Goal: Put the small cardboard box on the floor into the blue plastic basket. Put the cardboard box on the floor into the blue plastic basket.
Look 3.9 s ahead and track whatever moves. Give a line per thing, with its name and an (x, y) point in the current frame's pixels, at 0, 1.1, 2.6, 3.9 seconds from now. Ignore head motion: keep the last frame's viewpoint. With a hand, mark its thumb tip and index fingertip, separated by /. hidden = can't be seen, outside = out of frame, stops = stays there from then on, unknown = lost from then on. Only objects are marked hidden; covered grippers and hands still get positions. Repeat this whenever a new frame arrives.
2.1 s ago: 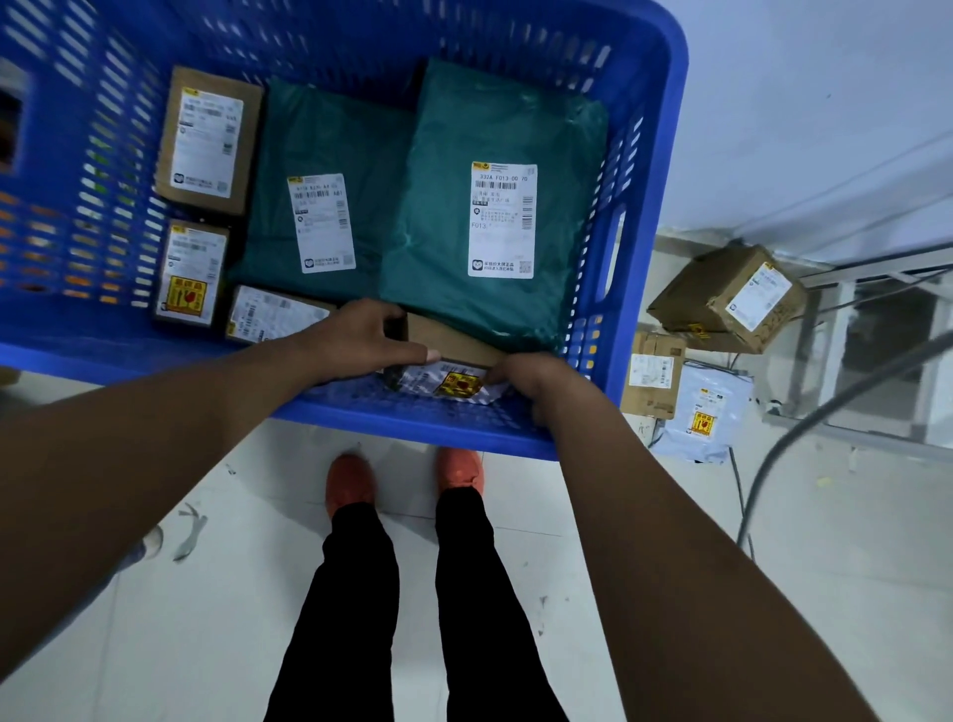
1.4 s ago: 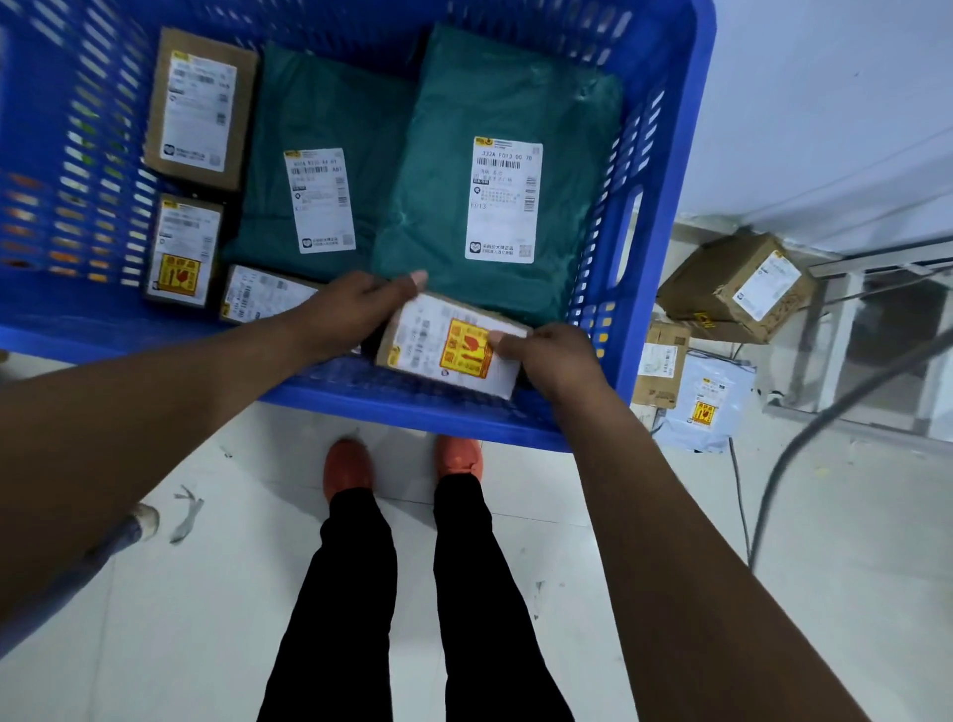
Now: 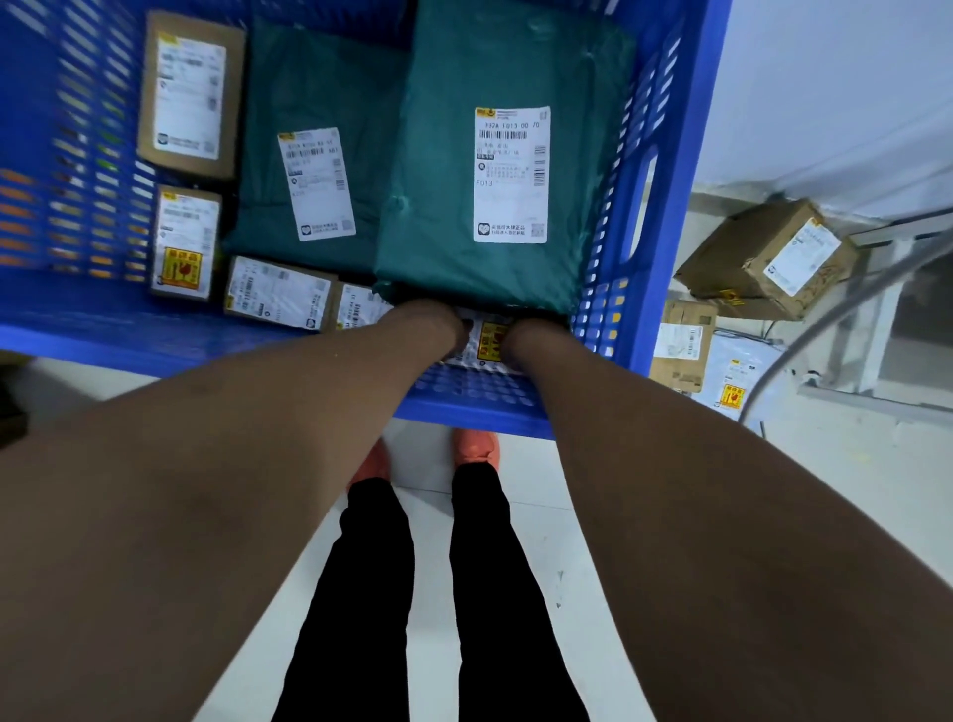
taped cardboard box with white label: (682, 344) (682, 344) (680, 352) outside
left hand: (455, 326)/(433, 322) (424, 186)/(390, 230) (674, 347)/(660, 348) outside
right hand: (508, 348)/(516, 337) (455, 288)/(457, 295) (702, 358)/(702, 354) outside

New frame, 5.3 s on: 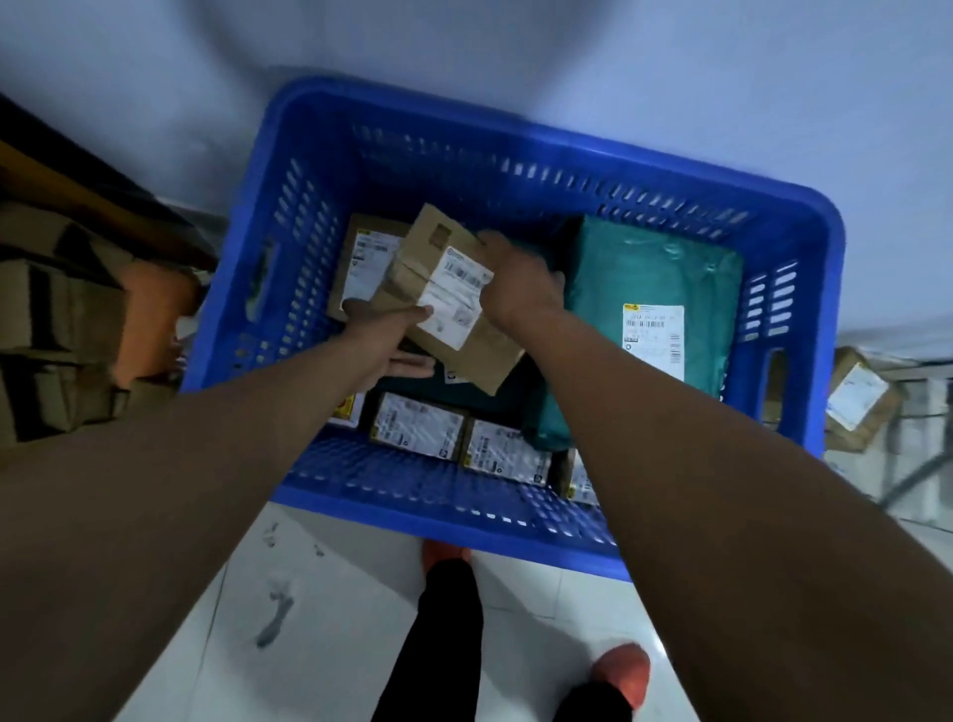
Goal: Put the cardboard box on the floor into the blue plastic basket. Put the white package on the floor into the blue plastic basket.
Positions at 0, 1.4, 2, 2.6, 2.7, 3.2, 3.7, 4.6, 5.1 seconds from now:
taped cardboard box with white label: (451, 299) (495, 255) stops
flat white package with yellow fragile sticker: (816, 523) (816, 523) (816, 523) (816, 523) (816, 523) (802, 521) (855, 561) outside outside
left hand: (439, 311)/(379, 301) (497, 341)/(459, 330) outside outside (906, 565)/(886, 575) (797, 512)/(771, 502) (851, 546)/(834, 534) outside outside
right hand: (487, 283)/(476, 244) (524, 343)/(517, 347) outside outside outside (816, 506)/(825, 510) (884, 550)/(863, 562) outside outside

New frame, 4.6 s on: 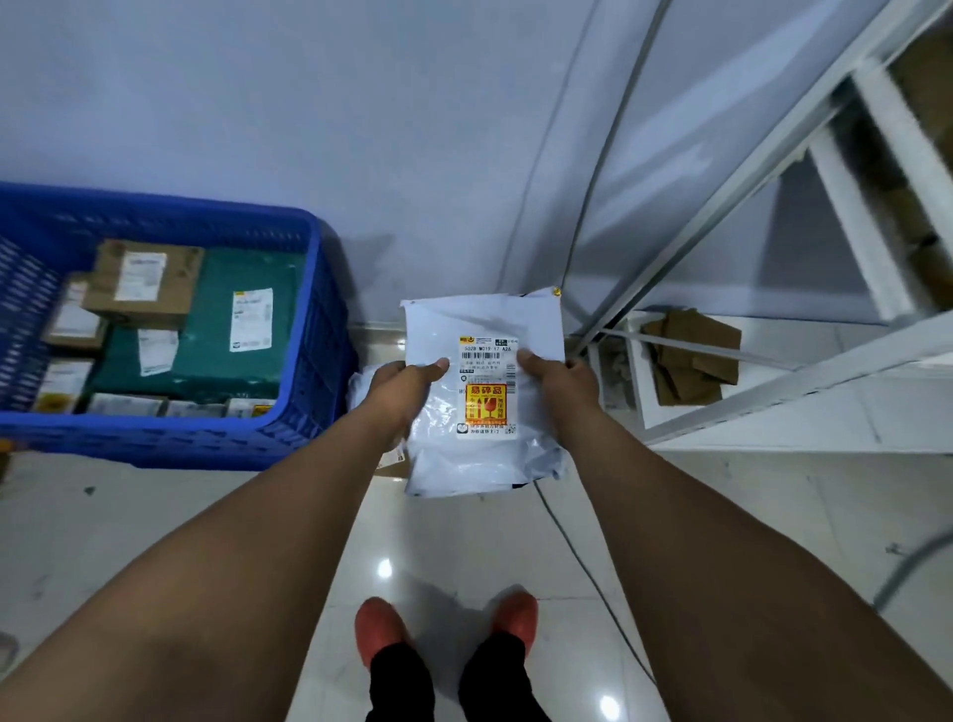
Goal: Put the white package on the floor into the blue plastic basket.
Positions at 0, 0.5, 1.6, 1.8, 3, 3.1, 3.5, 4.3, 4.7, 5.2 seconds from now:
flat white package with yellow fragile sticker: (484, 392) (323, 296) (16, 245) (55, 302) (109, 366) (118, 368) (140, 371) (147, 371) (146, 374) (140, 376)
left hand: (451, 357)/(431, 367) (269, 263)/(265, 275) outside outside/(2, 290) (66, 341)/(71, 348) (84, 355)/(76, 343) (110, 398)/(96, 372) (113, 418)/(129, 349) (126, 411)/(134, 341) (121, 403)/(133, 342)
right hand: (516, 356)/(530, 363) (355, 249)/(386, 265) (60, 238)/(107, 246) (95, 307)/(133, 285) (144, 349)/(188, 349) (147, 351)/(191, 348) (135, 396)/(152, 362) (161, 411)/(155, 355) (156, 394)/(153, 341) (158, 378)/(157, 339)

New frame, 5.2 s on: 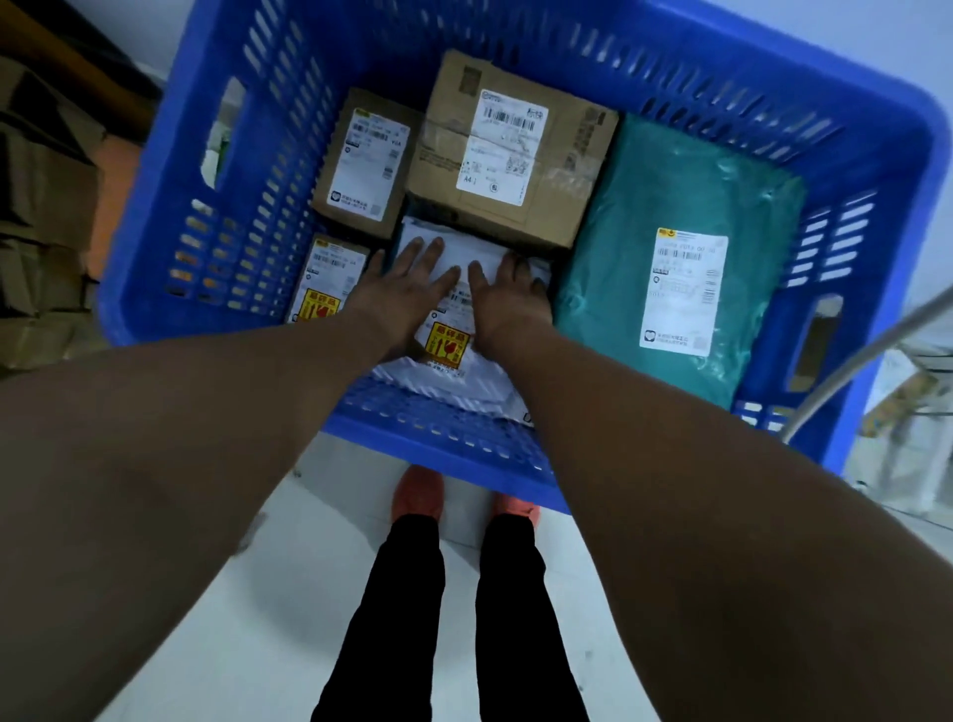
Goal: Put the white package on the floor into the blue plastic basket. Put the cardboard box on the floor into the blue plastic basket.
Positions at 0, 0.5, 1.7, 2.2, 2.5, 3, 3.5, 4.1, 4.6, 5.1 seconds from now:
tall cardboard box with handwriting: (893, 390) (893, 390) (893, 390) (890, 384) (869, 377) (945, 384) outside outside (749, 255) (722, 185)
left hand: (429, 357)/(451, 259) (516, 334)/(511, 316) (919, 483)/(864, 454) (838, 383)/(817, 361) (822, 378)/(807, 373) (898, 418)/(870, 398) outside outside (731, 272)/(636, 273) (583, 141)/(613, 239)
right hand: (483, 333)/(483, 261) (617, 325)/(601, 313) outside (896, 399)/(920, 392) (880, 386)/(871, 390) outside outside outside (894, 308)/(883, 292) outside/(925, 145)

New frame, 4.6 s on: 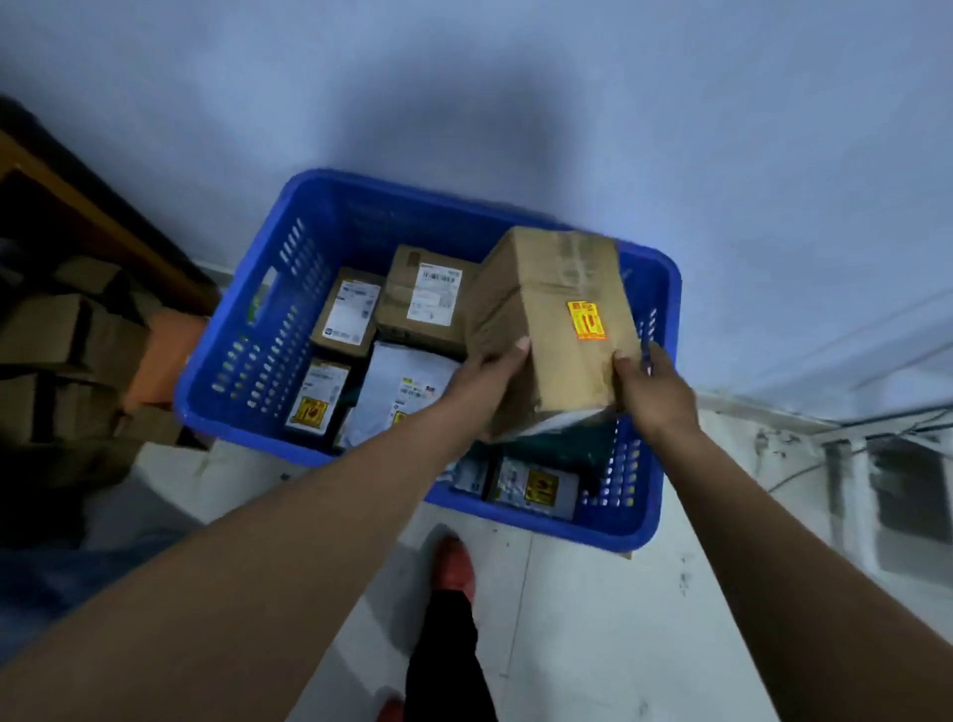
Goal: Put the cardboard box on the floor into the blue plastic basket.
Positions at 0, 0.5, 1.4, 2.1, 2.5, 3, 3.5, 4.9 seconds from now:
tall cardboard box with handwriting: (548, 330) (522, 310) (409, 260) (346, 329) (275, 359) (319, 372) (339, 355) (339, 346)
left hand: (525, 335)/(500, 349) (455, 283)/(490, 333) (361, 195)/(349, 223) (329, 243)/(318, 266) (259, 274)/(249, 288) (250, 297)/(250, 304) (267, 312)/(267, 263) (308, 298)/(295, 258)
right hand: (625, 350)/(639, 348) (599, 288)/(597, 274) (456, 240)/(463, 257) (361, 280)/(387, 279) (282, 309)/(324, 311) (339, 327)/(352, 330) (355, 310)/(355, 320) (332, 304)/(380, 282)

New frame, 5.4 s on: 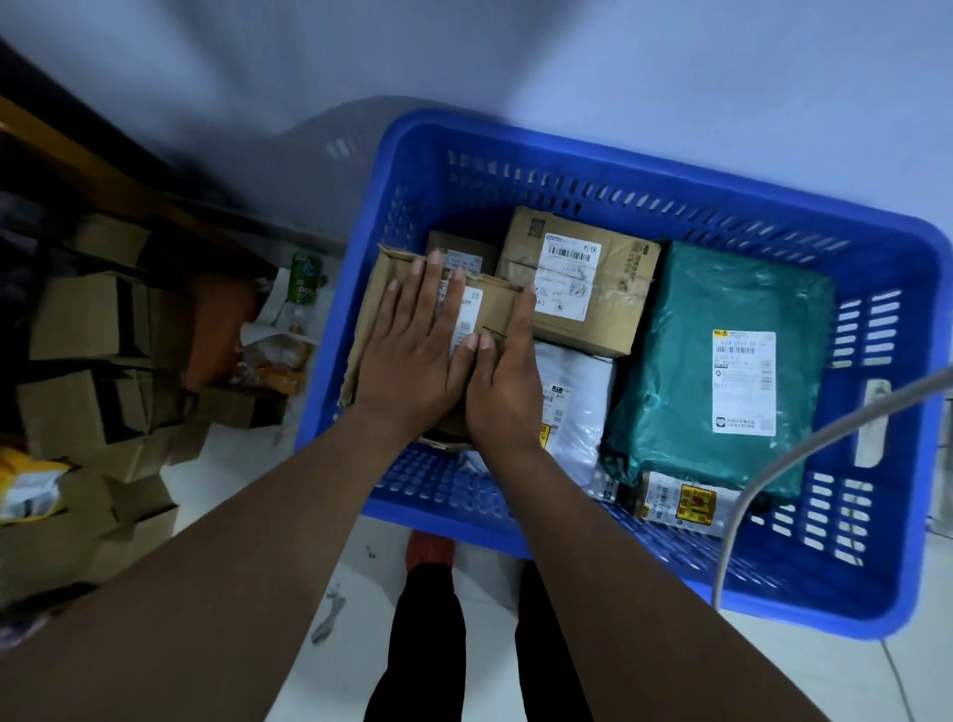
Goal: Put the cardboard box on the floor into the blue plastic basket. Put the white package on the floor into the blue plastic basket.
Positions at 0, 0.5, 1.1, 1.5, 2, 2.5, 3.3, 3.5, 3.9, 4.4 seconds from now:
tall cardboard box with handwriting: (436, 342) (434, 336) (394, 330) stops
bulky white plastic package: hidden hidden hidden hidden (811, 478) (811, 478) (735, 446) (804, 457) outside outside
left hand: (468, 332)/(449, 269) (460, 316)/(437, 255) (563, 347)/(545, 286) outside outside (806, 569)/(772, 538) (753, 450)/(705, 444) (808, 459)/(769, 454) outside outside
right hand: (488, 330)/(533, 279) (488, 320)/(534, 268) (590, 346)/(618, 304) outside outside (894, 533)/(880, 515) (767, 449)/(755, 453) (843, 483)/(831, 482) outside outside

